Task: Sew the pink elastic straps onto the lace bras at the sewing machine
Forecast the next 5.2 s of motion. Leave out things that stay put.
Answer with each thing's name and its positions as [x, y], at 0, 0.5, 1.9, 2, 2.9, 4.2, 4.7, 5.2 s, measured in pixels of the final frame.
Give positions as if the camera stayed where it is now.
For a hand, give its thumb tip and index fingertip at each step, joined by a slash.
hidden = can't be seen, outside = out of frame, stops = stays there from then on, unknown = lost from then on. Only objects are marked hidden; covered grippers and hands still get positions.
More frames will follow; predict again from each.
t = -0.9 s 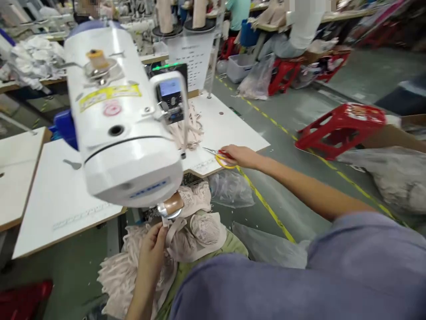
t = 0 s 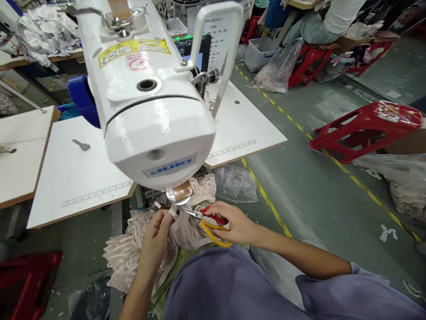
red and yellow scissors: [208, 221] [197, 223] [226, 141] stops
pale pink lace bra: [187, 229] [184, 231] [208, 224] [206, 215] [198, 193] [193, 201] [191, 202] [195, 220]
left hand: [170, 213]/[175, 221] [173, 213]/[177, 214] [190, 205]/[192, 223] [184, 202]/[188, 207] [178, 200]/[177, 189] [172, 204]/[174, 196] [172, 205]/[174, 196] [180, 224]/[180, 218]
right hand: [211, 231]/[204, 216] [200, 237]/[194, 216] [200, 192]/[197, 199] [192, 184]/[195, 185] [180, 167]/[185, 167] [186, 175]/[181, 167] [182, 173]/[176, 168] [201, 204]/[195, 201]

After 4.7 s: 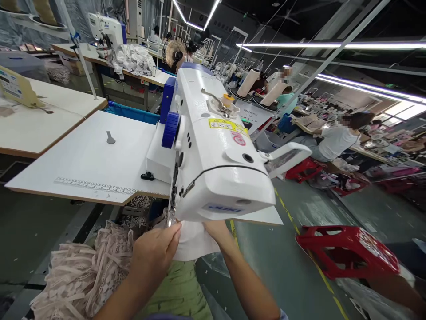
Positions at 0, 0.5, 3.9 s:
pale pink lace bra: [193, 240] [191, 263] [188, 292]
left hand: [176, 233]/[180, 225] [175, 258]/[178, 252] [199, 288]/[189, 295]
right hand: [195, 207]/[189, 198] [204, 247]/[195, 240] unknown

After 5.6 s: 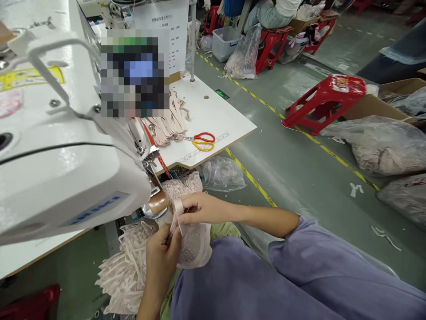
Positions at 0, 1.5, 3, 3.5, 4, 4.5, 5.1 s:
pale pink lace bra: [191, 242] [176, 233] [174, 224] [176, 221] [175, 214] [180, 208] [182, 205]
left hand: [177, 228]/[173, 245] [157, 214]/[160, 205] [152, 216]/[156, 210] [154, 218]/[157, 210] [150, 224]/[145, 212] [173, 218]/[161, 200] [172, 213]/[161, 196]
right hand: [178, 224]/[177, 224] [151, 181]/[155, 179] [148, 181]/[147, 179] [149, 180]/[148, 178] [152, 180]/[149, 177] [152, 179]/[149, 178] [151, 177]/[146, 175]

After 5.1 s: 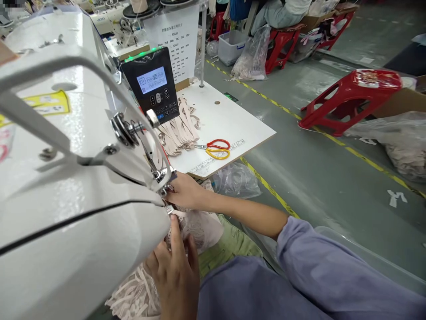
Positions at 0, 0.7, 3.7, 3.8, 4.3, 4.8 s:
pale pink lace bra: [200, 227] [188, 237] [211, 233] [210, 232] [199, 264] [192, 245]
left hand: [188, 236]/[176, 217] [156, 238]/[159, 226] unknown
right hand: [164, 193]/[159, 191] [180, 219]/[181, 206] [234, 217]/[230, 212] [237, 210]/[237, 199] [185, 271]/[180, 258] [192, 223]/[193, 228]

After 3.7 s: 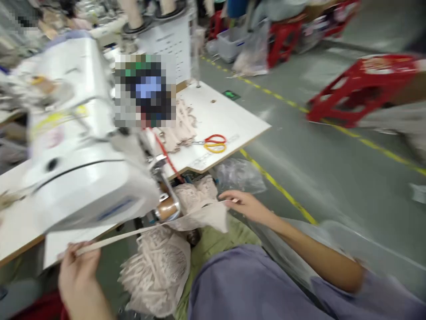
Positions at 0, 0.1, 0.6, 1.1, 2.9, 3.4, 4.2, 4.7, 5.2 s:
pale pink lace bra: [205, 216] [203, 214] [192, 238] [187, 226] [169, 236] [173, 221] [174, 234] [175, 233] [174, 229]
right hand: [224, 201]/[222, 199] [227, 196]/[229, 187] [179, 242]/[177, 235] [187, 207]/[189, 212] [182, 230]/[180, 230] [187, 232]/[188, 231] [196, 225]/[190, 218] [196, 229]/[191, 229] [191, 228]/[189, 226]

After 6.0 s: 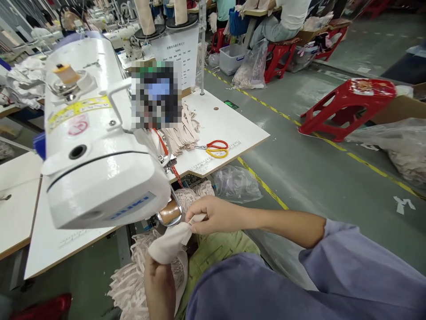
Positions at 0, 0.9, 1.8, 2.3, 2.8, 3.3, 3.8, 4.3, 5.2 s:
pale pink lace bra: [172, 240] [158, 222] [159, 221] [157, 230] [175, 222] [169, 221] [168, 220] [169, 224] [181, 237]
left hand: [161, 255]/[166, 229] [172, 232]/[172, 211] [169, 234]/[174, 214] [175, 229]/[169, 209] [177, 225]/[166, 205] [179, 227]/[168, 204] [178, 230]/[167, 208] [192, 239]/[169, 222] [179, 238]/[185, 250]
right hand: [192, 231]/[187, 232] [174, 210]/[169, 205] [183, 205]/[176, 211] [164, 189]/[159, 180] unknown

